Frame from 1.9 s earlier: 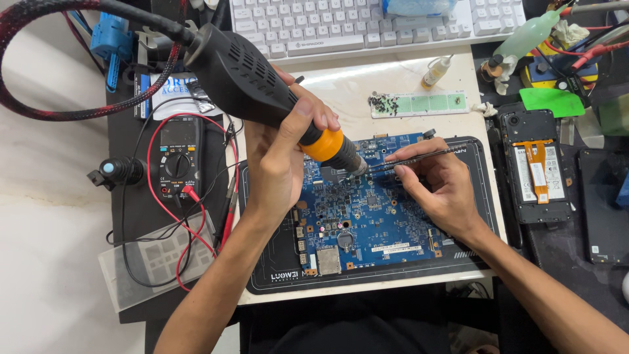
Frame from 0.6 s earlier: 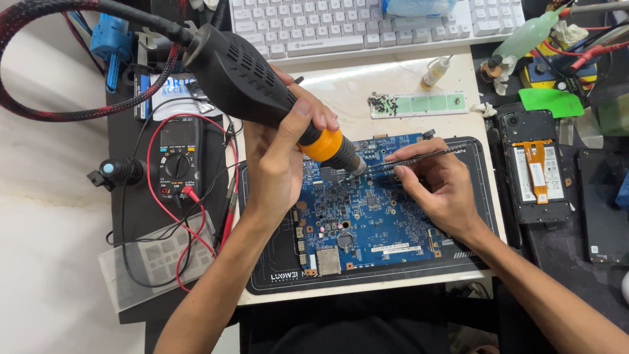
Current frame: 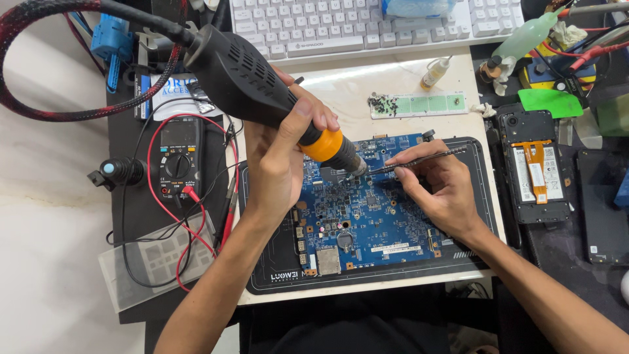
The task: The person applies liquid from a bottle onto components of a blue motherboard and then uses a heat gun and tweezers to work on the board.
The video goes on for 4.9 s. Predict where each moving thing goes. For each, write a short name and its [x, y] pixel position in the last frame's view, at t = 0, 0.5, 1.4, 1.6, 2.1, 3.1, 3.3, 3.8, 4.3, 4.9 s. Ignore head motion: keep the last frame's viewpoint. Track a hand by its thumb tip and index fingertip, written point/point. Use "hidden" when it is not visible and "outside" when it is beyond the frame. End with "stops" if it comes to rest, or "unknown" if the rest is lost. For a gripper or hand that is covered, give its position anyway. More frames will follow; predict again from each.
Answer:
black and orange heat gun: [267, 96] [267, 97] [268, 96] [268, 97] [283, 87] [461, 43] [458, 38] [461, 42] [446, 37] [276, 60]
dark metal tweezers: [413, 162] [413, 162] [415, 160] [435, 153] [526, 116] [552, 128] [551, 134] [544, 140] [564, 128] [497, 142]
left hand: [305, 107]/[293, 87] [305, 107]/[293, 87] [305, 107]/[293, 87] [305, 108]/[293, 82] [317, 92]/[307, 73] [503, 56]/[493, 41] [500, 52]/[489, 34] [502, 55]/[488, 30] [487, 57]/[470, 26] [317, 72]/[305, 43]
right hand: [402, 173]/[402, 160] [402, 173]/[402, 160] [404, 171]/[406, 157] [416, 163]/[423, 149] [503, 123]/[512, 110] [533, 143]/[542, 126] [527, 147]/[534, 131] [522, 150]/[529, 135] [538, 143]/[546, 129] [514, 141]/[495, 133]

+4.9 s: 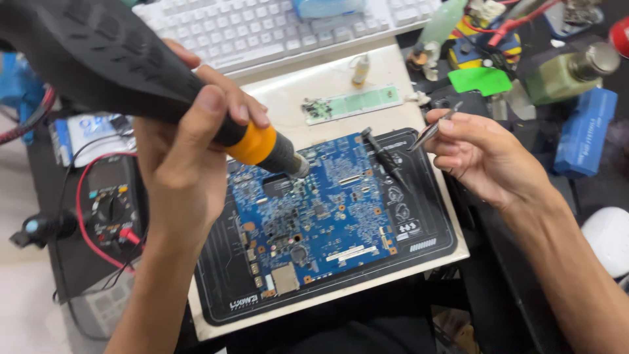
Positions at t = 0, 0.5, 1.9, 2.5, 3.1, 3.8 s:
black and orange heat gun: [167, 90] [186, 122] [178, 130] stops
dark metal tweezers: [435, 128] [383, 125] [357, 149] [351, 155] stops
left hand: [213, 95]/[199, 67] [221, 128]/[212, 102] [220, 134]/[207, 111] [213, 135]/[202, 113] stops
right hand: [449, 125]/[433, 120] [367, 141]/[366, 122] [345, 162]/[343, 149] [340, 169]/[334, 157] stops

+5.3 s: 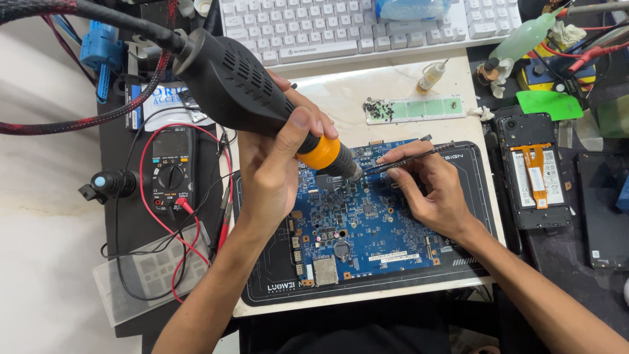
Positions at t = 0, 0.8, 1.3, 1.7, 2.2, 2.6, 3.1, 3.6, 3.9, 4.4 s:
dark metal tweezers: [407, 159] [406, 161] [407, 161] [407, 161] [415, 156] [413, 157] [408, 162] [419, 154] [419, 152] [414, 155]
right hand: [393, 174]/[390, 158] [393, 175]/[389, 159] [393, 175]/[389, 159] [393, 175]/[390, 159] [399, 168]/[398, 155] [397, 170]/[397, 156] [394, 174]/[393, 160] [401, 166]/[404, 151] stops

